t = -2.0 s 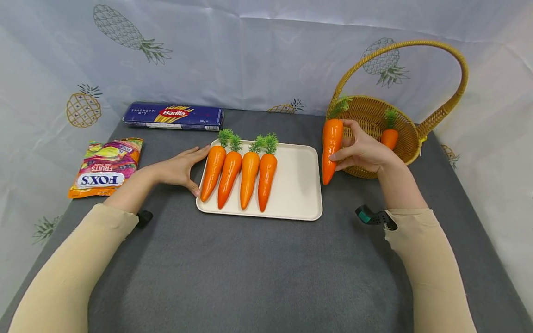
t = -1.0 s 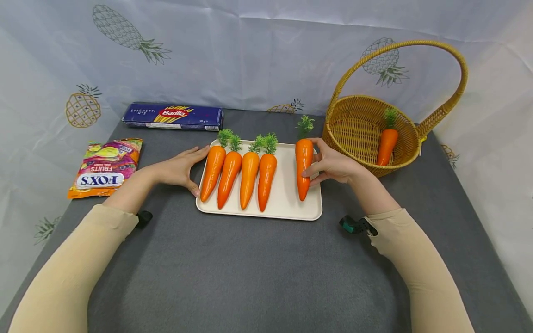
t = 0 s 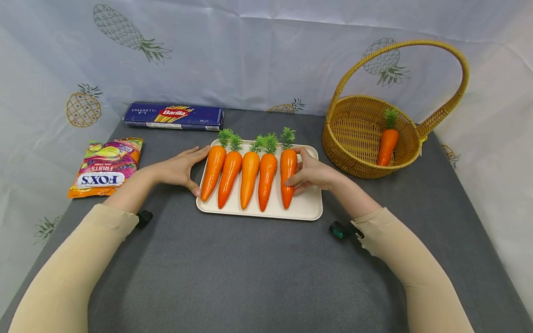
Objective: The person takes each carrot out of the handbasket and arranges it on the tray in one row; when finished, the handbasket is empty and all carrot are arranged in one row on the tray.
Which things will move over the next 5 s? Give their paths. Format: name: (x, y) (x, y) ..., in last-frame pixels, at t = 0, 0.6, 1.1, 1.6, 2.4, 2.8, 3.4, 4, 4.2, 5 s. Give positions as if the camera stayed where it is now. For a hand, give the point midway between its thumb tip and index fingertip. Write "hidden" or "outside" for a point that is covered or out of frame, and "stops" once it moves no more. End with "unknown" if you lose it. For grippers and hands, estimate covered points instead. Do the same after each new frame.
right hand: (288, 167) (285, 168) (284, 168) (283, 169) (285, 168) (289, 163) (311, 140) (351, 114) (362, 111) (390, 114)

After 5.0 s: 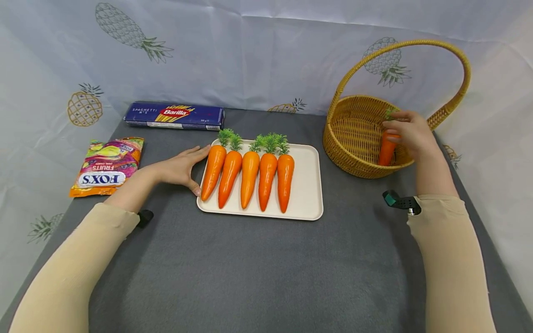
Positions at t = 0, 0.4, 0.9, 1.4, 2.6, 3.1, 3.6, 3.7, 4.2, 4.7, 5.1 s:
orange toy carrot with green top: (388, 146) (388, 146) (388, 146) (386, 146) (382, 141) (381, 129) (370, 117) (365, 118) (350, 128) (343, 137) (333, 147)
right hand: (392, 113) (395, 119) (393, 125) (393, 131) (389, 127) (389, 113) (379, 102) (373, 103) (359, 113) (350, 123) (339, 133)

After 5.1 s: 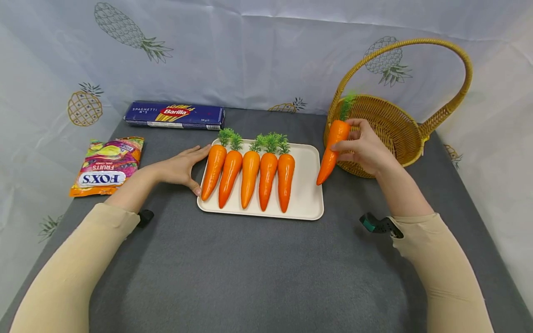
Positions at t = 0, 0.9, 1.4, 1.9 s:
orange toy carrot with green top: (333, 148) (307, 174) (305, 177) hidden
right hand: (340, 133) (310, 161) (307, 165) unknown

